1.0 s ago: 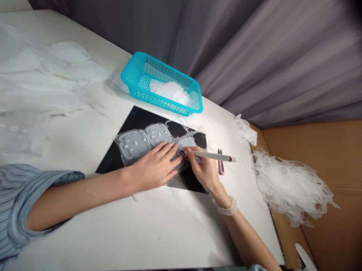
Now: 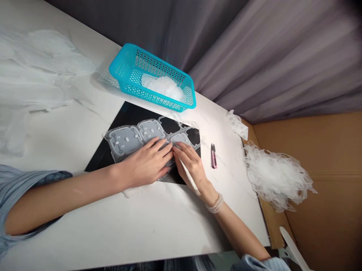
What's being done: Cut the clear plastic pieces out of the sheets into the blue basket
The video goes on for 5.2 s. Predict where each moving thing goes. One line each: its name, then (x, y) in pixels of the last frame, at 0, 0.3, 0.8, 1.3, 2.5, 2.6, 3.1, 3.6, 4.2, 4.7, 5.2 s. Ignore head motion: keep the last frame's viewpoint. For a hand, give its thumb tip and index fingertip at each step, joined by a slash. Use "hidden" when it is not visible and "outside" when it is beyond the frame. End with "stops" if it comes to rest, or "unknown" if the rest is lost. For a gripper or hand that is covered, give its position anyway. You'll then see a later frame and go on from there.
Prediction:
white-handled craft knife: (188, 175) (177, 171) (260, 153) (253, 163) (196, 154) (198, 156) (191, 157) (293, 190) (308, 196) (282, 184) hidden
clear plastic piece: (180, 140) (180, 140) (219, 143) (176, 149) (176, 145) (176, 144) (175, 161) (198, 165) (210, 168) (244, 148) hidden
left hand: (170, 165)/(172, 152) (167, 165)/(172, 152) (170, 164)/(176, 152) (188, 132)/(191, 150) (176, 143)/(175, 149) (179, 143)/(179, 147) (187, 163)/(186, 168) (207, 159)/(196, 161) (210, 154)/(198, 158) unknown
right hand: (177, 155)/(170, 148) (172, 154)/(164, 146) (245, 139)/(239, 143) (215, 146)/(205, 146) (190, 140)/(200, 144) (190, 140)/(203, 144) (193, 145)/(196, 147) (219, 150)/(253, 165) (230, 157)/(280, 183) (264, 152)/(281, 168) unknown

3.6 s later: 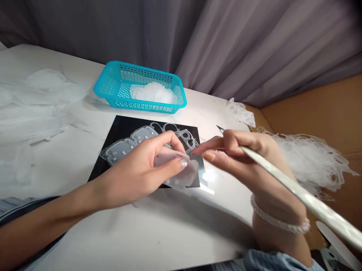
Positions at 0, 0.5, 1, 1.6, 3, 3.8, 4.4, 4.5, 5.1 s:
white-handled craft knife: (288, 184) (299, 192) (291, 174) hidden (183, 163) (179, 196) (172, 200) (169, 200) (312, 160)
clear molded plastic sheet: (144, 141) (144, 141) (146, 146) (148, 150) (143, 147) (143, 147) (143, 147) (143, 147) (140, 150)
clear plastic piece: (180, 169) (185, 172) (234, 140) hidden hidden hidden hidden hidden hidden
clear plastic piece: (163, 153) (163, 153) (163, 153) (163, 153) (163, 153) (163, 153) (163, 153) (163, 153) (246, 142)
right hand: (200, 149)/(243, 159) (207, 156)/(268, 178) (263, 139)/(286, 155) unknown

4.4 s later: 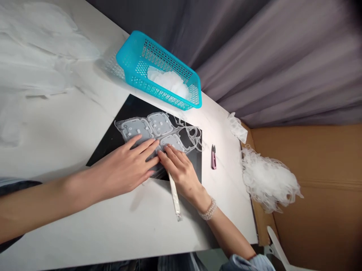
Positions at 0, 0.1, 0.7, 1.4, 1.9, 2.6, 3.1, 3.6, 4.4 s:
white-handled craft knife: (174, 193) (171, 193) (293, 182) (237, 143) (230, 141) (240, 146) (242, 146) (243, 145) (229, 116)
clear molded plastic sheet: (156, 135) (156, 135) (152, 138) (150, 143) stops
clear plastic piece: (172, 143) (172, 143) (244, 155) (180, 141) (178, 145) (177, 147) (179, 147) (179, 147) hidden
left hand: (153, 169)/(157, 158) (152, 168)/(159, 158) (155, 163)/(165, 153) (168, 142)/(169, 149) (162, 141)/(166, 158) (163, 139)/(168, 133) unknown
right hand: (166, 163)/(157, 153) (166, 162)/(156, 153) (272, 160)/(268, 156) (229, 128)/(206, 128) (231, 123)/(205, 136) (236, 129)/(203, 144) (237, 128)/(205, 146) (238, 128)/(206, 147) (225, 99)/(198, 108)

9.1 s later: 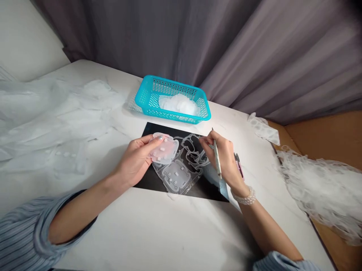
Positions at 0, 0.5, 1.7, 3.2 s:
white-handled craft knife: (217, 156) (225, 162) (225, 164) (220, 112)
clear plastic piece: (164, 149) (170, 153) (173, 145) (203, 87)
left hand: (165, 136)/(169, 136) (166, 140)/(175, 140) (156, 135)/(164, 137) (161, 144)/(161, 129)
right hand: (202, 141)/(213, 148) (189, 148)/(207, 152) (190, 148)/(209, 154) (207, 99)/(215, 109)

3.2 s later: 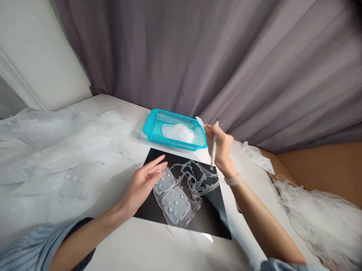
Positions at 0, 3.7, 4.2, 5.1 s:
white-handled craft knife: (214, 145) hidden hidden (214, 178)
clear molded plastic sheet: (180, 190) (180, 190) (180, 190) (178, 181)

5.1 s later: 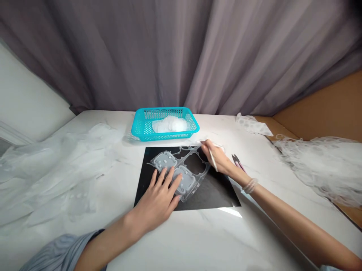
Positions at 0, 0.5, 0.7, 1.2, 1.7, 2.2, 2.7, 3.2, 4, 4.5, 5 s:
white-handled craft knife: (212, 157) (210, 192) (207, 196) (198, 203) (198, 215) (201, 218) (194, 234) (264, 167) (203, 171) (204, 160) (199, 158)
clear plastic piece: (184, 181) (184, 181) (184, 181) (184, 181) (184, 181) (184, 181) (184, 181) (218, 163) (180, 192) (181, 193) (177, 187)
left hand: (177, 196)/(181, 177) (173, 210)/(175, 190) (172, 210)/(175, 190) (172, 210)/(174, 190) (171, 210)/(173, 191) (170, 207)/(174, 190) (174, 211)/(175, 192) (176, 209)/(176, 191) (186, 189)/(189, 190) (190, 184)/(189, 194) (185, 180)/(187, 184)
right hand: (205, 145)/(205, 149) (186, 179)/(182, 176) (181, 187)/(178, 189) (179, 188)/(175, 194) (180, 193)/(174, 194) (179, 193)/(173, 192) (174, 197)/(166, 191) (236, 157)/(235, 151) (196, 175)/(196, 186) (186, 176)/(188, 183) (186, 172)/(189, 177)

